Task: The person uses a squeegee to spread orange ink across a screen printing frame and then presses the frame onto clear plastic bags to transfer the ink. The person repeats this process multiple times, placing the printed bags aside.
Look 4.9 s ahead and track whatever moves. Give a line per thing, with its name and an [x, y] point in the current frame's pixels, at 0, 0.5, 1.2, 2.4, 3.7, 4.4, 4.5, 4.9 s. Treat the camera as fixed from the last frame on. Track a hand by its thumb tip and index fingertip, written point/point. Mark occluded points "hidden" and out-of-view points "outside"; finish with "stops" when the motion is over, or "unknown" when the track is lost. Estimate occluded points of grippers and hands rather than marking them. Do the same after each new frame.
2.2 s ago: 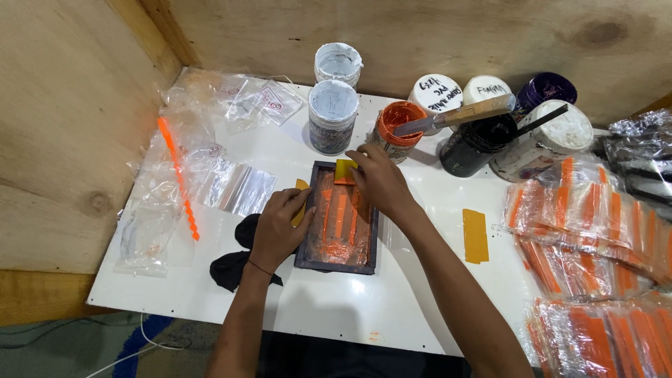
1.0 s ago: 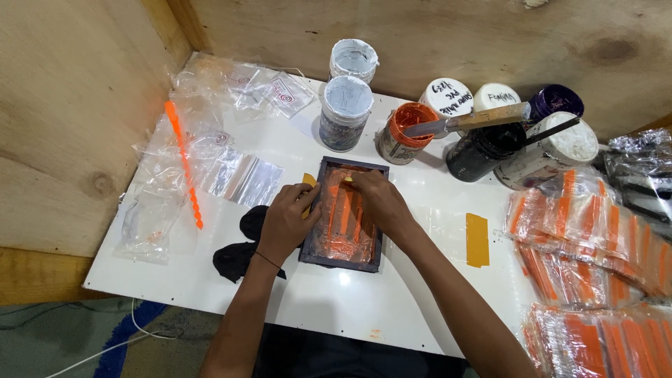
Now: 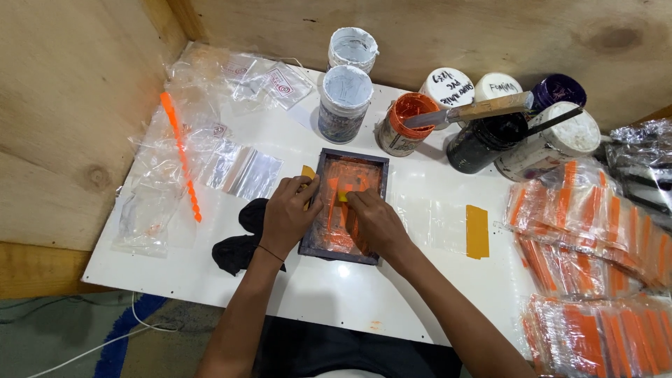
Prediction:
yellow squeegee: [343, 196] [341, 217] [349, 211] [369, 157] stops
right hand: [355, 207]/[346, 201] [350, 230]/[341, 221] [355, 220]/[348, 210] [433, 212]/[433, 201] [428, 219]/[431, 202] stops

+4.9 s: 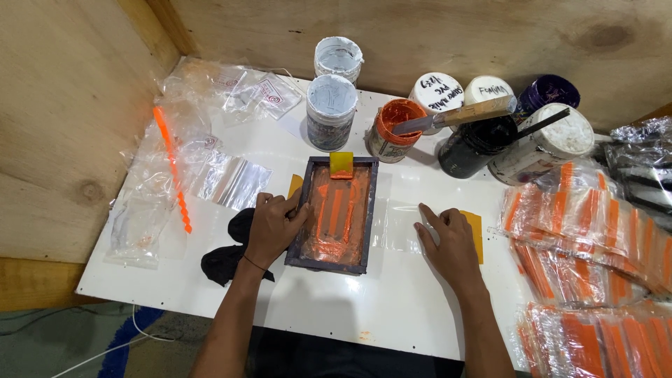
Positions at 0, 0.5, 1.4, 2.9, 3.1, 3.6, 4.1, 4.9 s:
dark screen printing frame: [333, 214] [332, 214] [346, 219] [365, 218] stops
left hand: [306, 206]/[302, 191] [306, 205]/[302, 191] [317, 211]/[314, 193] [325, 219]/[331, 206] [326, 220]/[331, 205] stops
right hand: [419, 225]/[422, 207] [418, 225]/[422, 207] [372, 229]/[395, 196] [393, 221]/[403, 206] [394, 222]/[404, 207] [395, 221]/[404, 208] [394, 221]/[403, 209] [388, 182]/[384, 171]

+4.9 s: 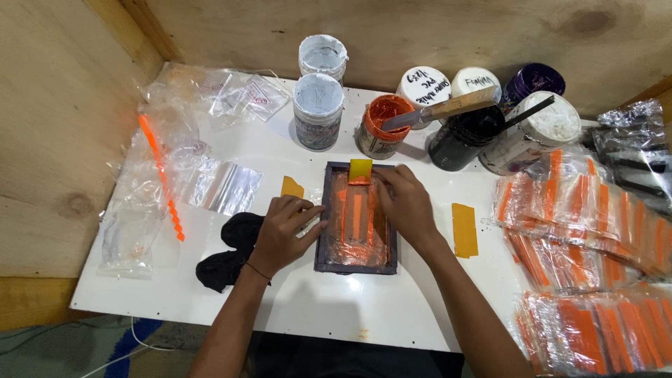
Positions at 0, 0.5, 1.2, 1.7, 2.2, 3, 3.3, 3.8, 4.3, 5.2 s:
yellow squeegee: [360, 171] [357, 171] [360, 181] [362, 193] [358, 197] [356, 225] [354, 240] [352, 256] [356, 185] [368, 172]
left hand: [324, 222]/[324, 209] [322, 221]/[324, 210] [322, 221]/[326, 212] [369, 281]/[332, 221] [365, 275]/[327, 219] [364, 275]/[326, 220] [365, 276]/[326, 220] [364, 276]/[326, 220] [350, 262]/[320, 222] [316, 215]/[322, 196]
right hand: [378, 180]/[374, 169] [363, 175]/[361, 160] [365, 181]/[360, 175] [366, 199]/[356, 189] [362, 204]/[358, 194] [362, 244]/[357, 222] [362, 263]/[356, 235] [370, 265]/[357, 248] [373, 182]/[364, 171] [385, 203]/[398, 186]

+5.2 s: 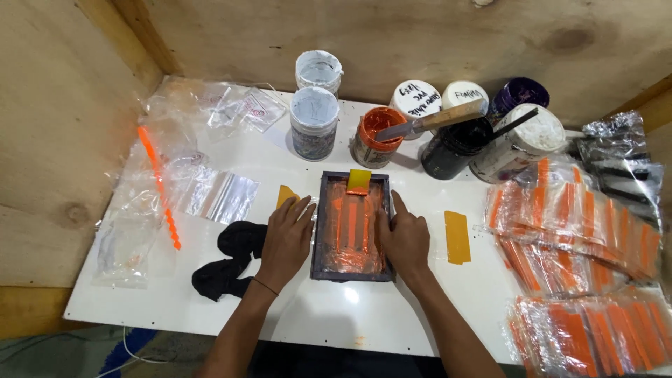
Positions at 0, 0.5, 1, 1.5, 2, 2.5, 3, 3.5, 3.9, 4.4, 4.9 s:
dark screen printing frame: [354, 226] [354, 225] [355, 225] [355, 223] [355, 223] [362, 221] [429, 230] [398, 233] stops
right hand: [379, 210]/[391, 194] [381, 212]/[389, 198] [382, 212]/[390, 198] [378, 213]/[386, 198] [380, 214]/[387, 199] [389, 208]/[396, 196] [457, 225]/[465, 213] [426, 223]/[432, 210] [425, 219]/[430, 206] stops

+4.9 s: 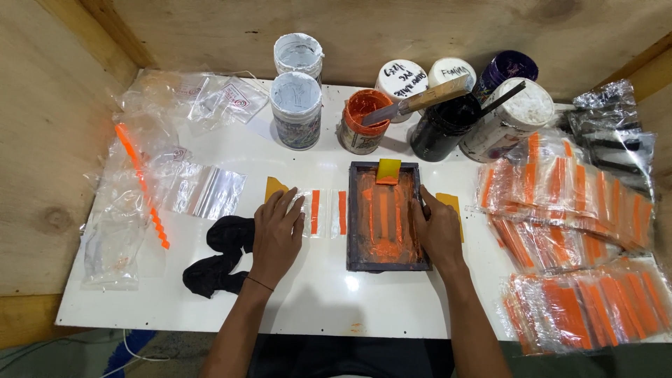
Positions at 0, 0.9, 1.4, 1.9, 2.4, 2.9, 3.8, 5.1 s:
yellow squeegee: [388, 171] [388, 171] [388, 171] [390, 172] [388, 183] [386, 194] [382, 210] [382, 245]
left hand: [302, 215]/[304, 199] [300, 214]/[303, 197] [340, 241]/[348, 232] [381, 274]/[394, 266] [366, 276]/[395, 266] [365, 276]/[396, 267] [373, 277]/[395, 266] [377, 274]/[392, 267]
right hand: [416, 201]/[421, 187] [408, 204]/[421, 190] [420, 192]/[421, 179] [397, 170]/[390, 158] [393, 178]/[385, 181] [407, 193]/[386, 186] [390, 221]/[383, 205] [392, 261]/[385, 243]

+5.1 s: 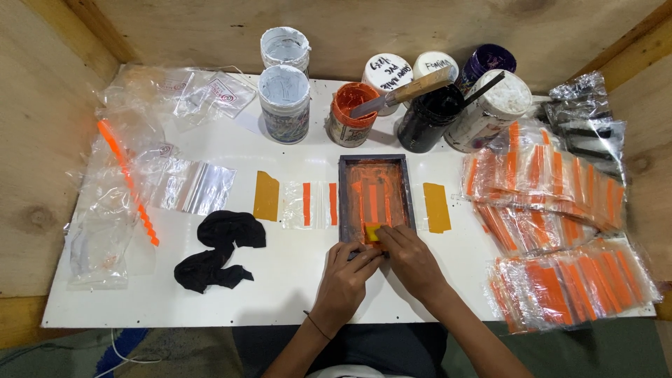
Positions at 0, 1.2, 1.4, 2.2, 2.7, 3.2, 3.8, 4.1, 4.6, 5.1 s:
yellow squeegee: [373, 232] [371, 162] [380, 156] stops
left hand: [368, 262]/[382, 254] [362, 262]/[378, 254] [356, 261]/[370, 246] [292, 202]/[298, 187] stops
right hand: [382, 250]/[375, 232] [382, 162]/[373, 151] [393, 160]/[395, 143] [403, 187]/[407, 170] [404, 186]/[408, 168] stops

